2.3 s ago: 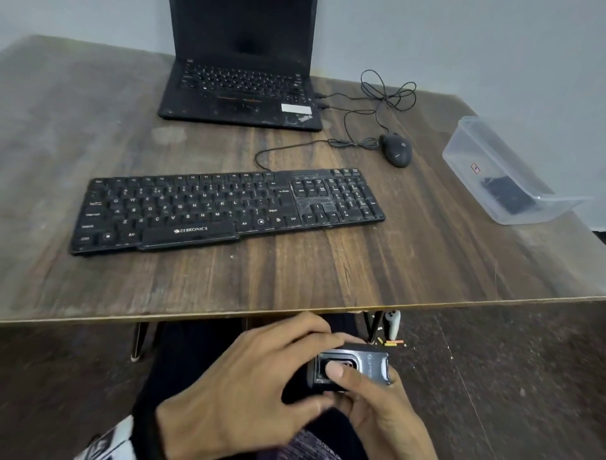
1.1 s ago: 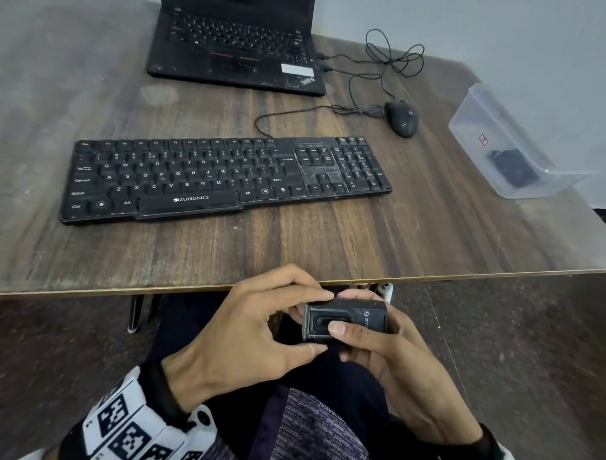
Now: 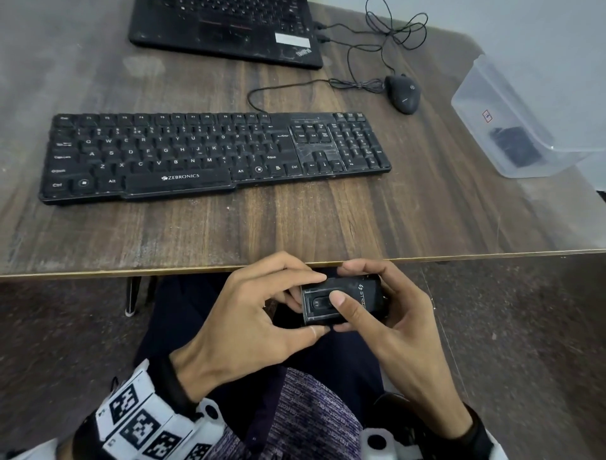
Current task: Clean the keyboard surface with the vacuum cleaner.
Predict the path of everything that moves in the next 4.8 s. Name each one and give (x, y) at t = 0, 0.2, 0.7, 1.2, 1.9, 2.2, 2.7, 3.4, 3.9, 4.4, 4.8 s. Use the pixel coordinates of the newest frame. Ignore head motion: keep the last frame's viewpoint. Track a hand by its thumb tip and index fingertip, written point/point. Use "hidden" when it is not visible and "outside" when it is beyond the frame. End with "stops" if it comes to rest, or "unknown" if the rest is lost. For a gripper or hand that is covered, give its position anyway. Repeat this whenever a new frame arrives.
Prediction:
black handheld cleaning brush: (343, 300) (342, 304) (352, 298) (360, 300) (358, 313) (370, 312) (375, 308) (370, 300) (373, 300) stops
left hand: (327, 328)/(328, 277) (327, 332)/(326, 282) (328, 321)/(330, 281) (330, 311)/(332, 281) (333, 327)/(340, 296) (334, 315)/(339, 287) (340, 314)/(339, 283) (323, 299)/(328, 275) (328, 304)/(329, 278) (321, 300)/(325, 293) (319, 294)/(322, 294)
right hand: (341, 303)/(347, 275) (332, 305)/(343, 279) (341, 302)/(349, 276) (343, 304)/(351, 276) (339, 328)/(339, 298) (359, 320)/(362, 295) (381, 327)/(376, 290) (367, 305)/(365, 289) (364, 307)/(359, 298) (354, 312)/(362, 304) (367, 311)/(371, 305)

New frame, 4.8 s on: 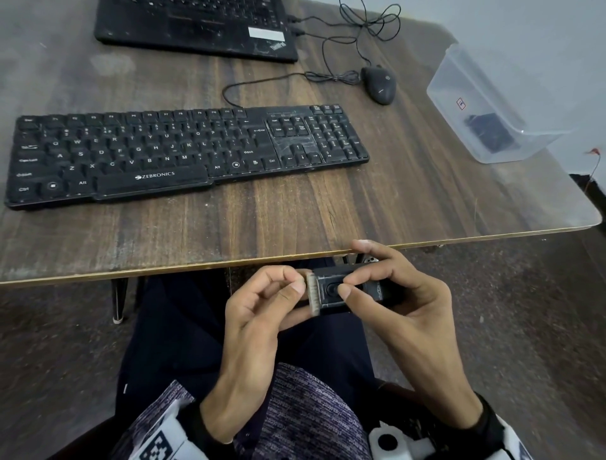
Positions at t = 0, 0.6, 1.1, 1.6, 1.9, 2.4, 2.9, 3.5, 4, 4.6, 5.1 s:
black handheld cleaning brush: (356, 287) (376, 265) (379, 265) (376, 261) (379, 263) (379, 250) (369, 242) (365, 241) (359, 250) (366, 245) (382, 190)
left hand: (300, 285)/(303, 285) (321, 266)/(330, 275) (326, 276)/(333, 273) (319, 264)/(329, 273) (322, 270)/(327, 258) (325, 256)/(351, 252) (324, 263)/(331, 236) (311, 254)/(320, 246) (306, 253)/(312, 254) (308, 255)/(312, 243) (354, 236)/(346, 171)
right hand: (348, 298)/(352, 292) (362, 274)/(373, 268) (361, 269)/(376, 269) (368, 266)/(367, 258) (367, 268)/(370, 259) (351, 268)/(350, 253) (354, 257)/(364, 202) (340, 255)/(356, 211) (333, 261)/(354, 225) (340, 257)/(369, 226) (359, 194)/(378, 165)

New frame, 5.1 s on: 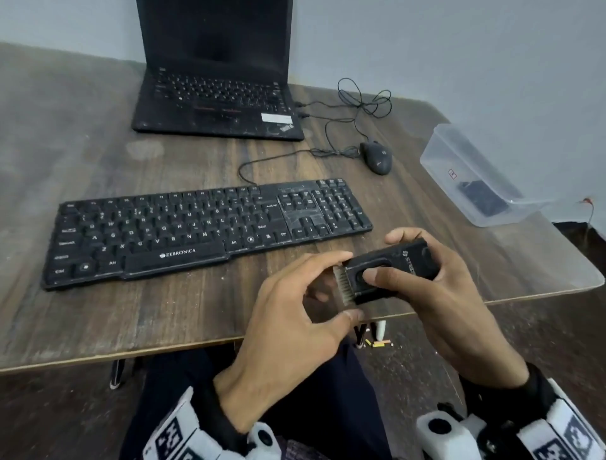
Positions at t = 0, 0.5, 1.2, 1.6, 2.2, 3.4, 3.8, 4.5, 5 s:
black handheld cleaning brush: (388, 270) (350, 180) (348, 199) (350, 210) (356, 208) (361, 178) (365, 156) (354, 164) (408, 237)
black Zebronics keyboard: (214, 226) (214, 222) (215, 230) (215, 234) (218, 240) stops
left hand: (364, 314)/(354, 252) (248, 252)/(237, 184) (241, 276)/(230, 202) (247, 284)/(239, 193) (256, 291)/(248, 177) (256, 296)/(250, 183) (256, 294)/(251, 184) (255, 294)/(252, 186) (255, 297)/(253, 188)
right hand: (368, 277)/(383, 244) (334, 209)/(346, 179) (331, 215)/(349, 190) (331, 222)/(349, 200) (332, 220)/(355, 201) (345, 196)/(364, 173) (344, 174)/(363, 149) (340, 184)/(357, 156) (386, 251)/(412, 234)

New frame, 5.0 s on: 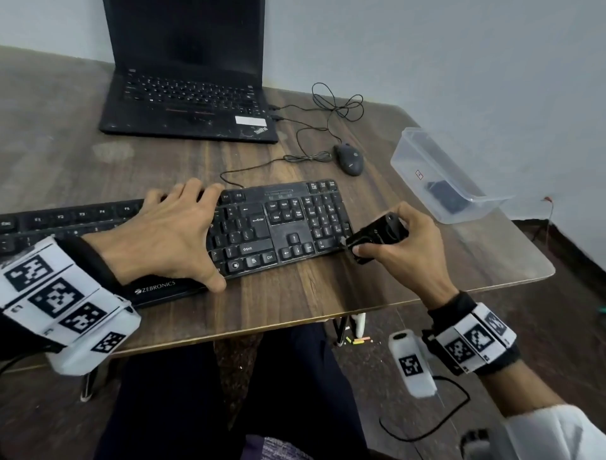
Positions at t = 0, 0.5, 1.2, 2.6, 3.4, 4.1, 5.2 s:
black handheld cleaning brush: (376, 235) (321, 239) (363, 219) (298, 198) (272, 161) (304, 221) (330, 171)
black Zebronics keyboard: (186, 241) (185, 244) (187, 241) (184, 238) (184, 237) (190, 237) (201, 234)
left hand: (226, 297)/(225, 190) (225, 294)/(222, 202) (226, 291)/(221, 196) (231, 288)/(217, 192) (231, 294)/(220, 187) (230, 292)/(224, 193) (234, 290)/(230, 184)
right hand: (356, 249)/(379, 232) (302, 253)/(327, 233) (336, 225)/(365, 213) (282, 211)/(305, 193) (259, 173)/(283, 155) (287, 232)/(312, 217) (314, 186)/(335, 166)

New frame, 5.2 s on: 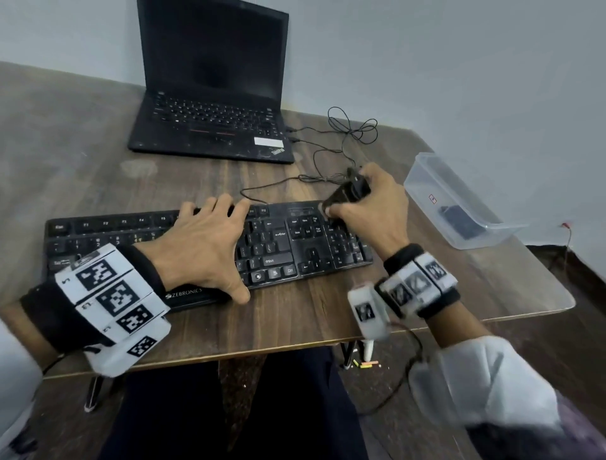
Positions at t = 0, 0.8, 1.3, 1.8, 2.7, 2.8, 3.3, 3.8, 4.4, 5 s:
black handheld cleaning brush: (346, 194) (375, 244) (371, 206) (368, 179) (320, 252) (341, 249) (288, 256) (255, 257) (177, 299) (184, 287)
black Zebronics keyboard: (218, 251) (213, 252) (214, 252) (215, 251) (219, 252) (217, 251) (217, 257) (228, 251) (234, 243) (224, 242)
left hand: (247, 308)/(248, 203) (248, 311)/(251, 203) (248, 309)/(249, 202) (249, 311)/(251, 200) (245, 307)/(250, 210) (245, 306)/(249, 211) (221, 299)/(226, 208) (79, 337)/(106, 214) (125, 338)/(104, 214) (128, 334)/(75, 220)
right hand: (329, 208)/(351, 190) (355, 257)/(381, 243) (355, 219)/(375, 200) (350, 191)/(372, 172) (303, 265)/(329, 251) (323, 257)/(349, 244) (270, 270)/(296, 253) (239, 270)/(263, 251) (159, 312)/(179, 292) (161, 298)/(193, 279)

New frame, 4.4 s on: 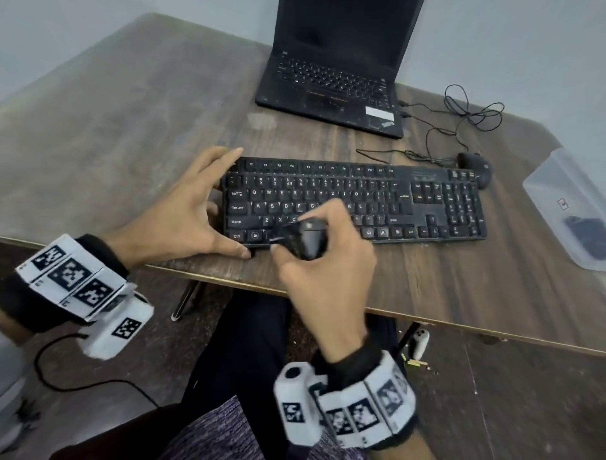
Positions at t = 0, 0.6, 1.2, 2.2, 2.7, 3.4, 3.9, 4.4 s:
black handheld cleaning brush: (300, 238) (309, 229) (277, 237) (261, 246) (429, 193) (416, 170) (290, 159) (441, 160)
black Zebronics keyboard: (352, 201) (344, 198) (343, 195) (338, 193) (347, 196) stops
left hand: (250, 260)/(247, 153) (249, 259)/(228, 153) (247, 256)/(228, 153) (249, 252)/(218, 147) (249, 261)/(226, 150) (249, 263)/(228, 152) stops
right hand: (282, 246)/(306, 232) (287, 234)/(319, 223) (264, 239)/(287, 224) (244, 251)/(261, 231) (400, 189)/(438, 190) (391, 172)/(425, 165) (269, 172)/(297, 157) (411, 164)/(449, 157)

